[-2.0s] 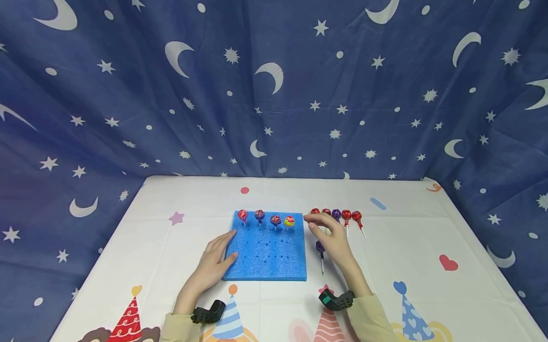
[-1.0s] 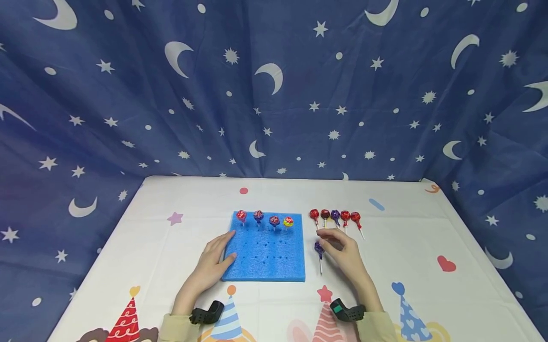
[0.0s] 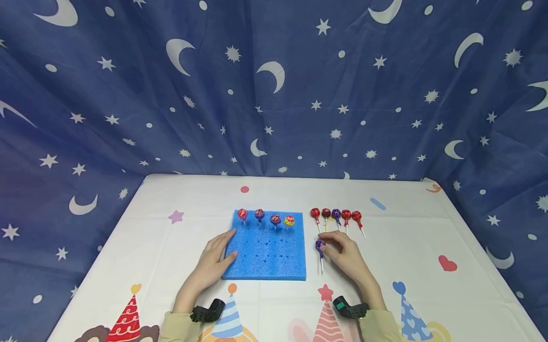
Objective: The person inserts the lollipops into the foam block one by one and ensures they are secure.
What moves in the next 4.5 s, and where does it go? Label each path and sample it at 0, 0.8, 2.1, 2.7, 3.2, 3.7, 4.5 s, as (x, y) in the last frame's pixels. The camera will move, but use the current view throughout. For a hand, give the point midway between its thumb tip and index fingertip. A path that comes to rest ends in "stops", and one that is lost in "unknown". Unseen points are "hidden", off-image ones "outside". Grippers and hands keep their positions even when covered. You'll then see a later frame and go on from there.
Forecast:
purple lollipop: (319, 247) (320, 249) (321, 248) (319, 246) (316, 245) (312, 244) (307, 243)
right hand: (318, 242) (317, 243) (318, 245) (316, 242) (313, 241) (309, 241) (303, 240)

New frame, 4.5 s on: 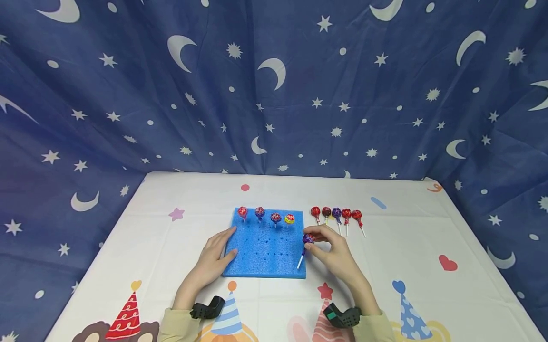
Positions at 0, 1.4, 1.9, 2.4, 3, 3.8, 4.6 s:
purple lollipop: (307, 241) (266, 231) (254, 229) (249, 226) (247, 226) (246, 230) (246, 232)
right hand: (303, 238) (262, 228) (249, 228) (244, 226) (241, 226) (241, 229) (240, 231)

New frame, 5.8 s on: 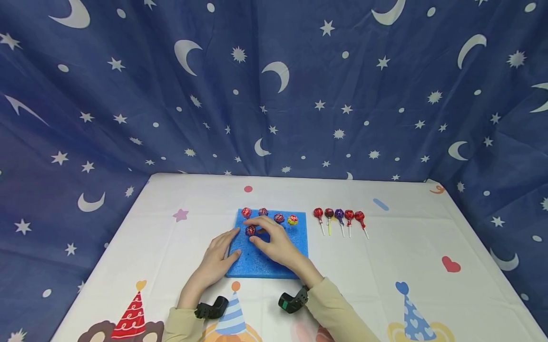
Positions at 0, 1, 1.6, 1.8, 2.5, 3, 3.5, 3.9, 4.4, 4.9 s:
right hand: (246, 230) (262, 228) (286, 221) (298, 216) (338, 206) (360, 205) (367, 203) (364, 206) (362, 210) (361, 212)

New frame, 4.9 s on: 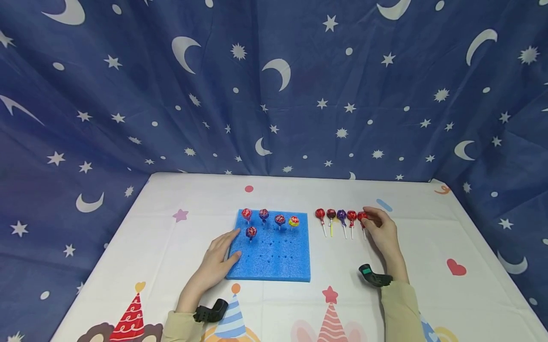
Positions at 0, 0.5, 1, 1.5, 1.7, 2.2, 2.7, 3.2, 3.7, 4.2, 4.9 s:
red lollipop: (362, 219) (363, 219) (363, 220) (365, 218) (368, 216) (359, 213) (348, 213) (338, 213) (331, 214) (315, 218) (299, 225)
right hand: (364, 213) (361, 214) (362, 215) (364, 214) (366, 212) (358, 209) (345, 209) (335, 210) (326, 212) (311, 216) (295, 223)

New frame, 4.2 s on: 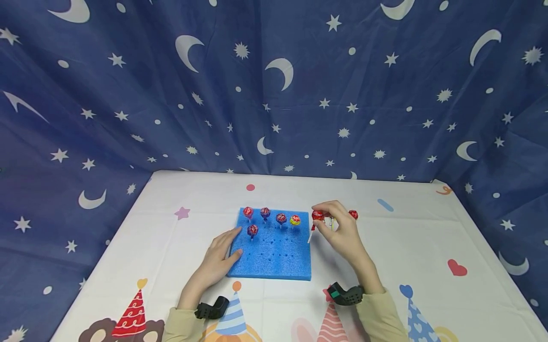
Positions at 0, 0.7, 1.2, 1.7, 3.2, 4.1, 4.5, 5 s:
red lollipop: (317, 218) (300, 224) (294, 227) (285, 228) (265, 226) (263, 229) stops
right hand: (313, 216) (296, 222) (289, 226) (279, 228) (260, 225) (258, 230) stops

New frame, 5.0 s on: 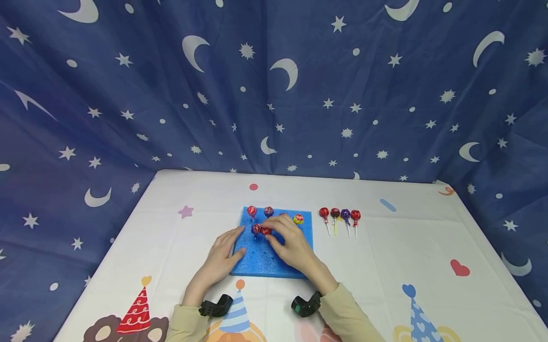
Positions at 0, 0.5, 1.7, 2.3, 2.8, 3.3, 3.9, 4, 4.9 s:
right hand: (262, 231) (262, 231) (267, 230) (271, 228) (280, 228) (289, 224) (304, 217) (307, 216) (336, 208)

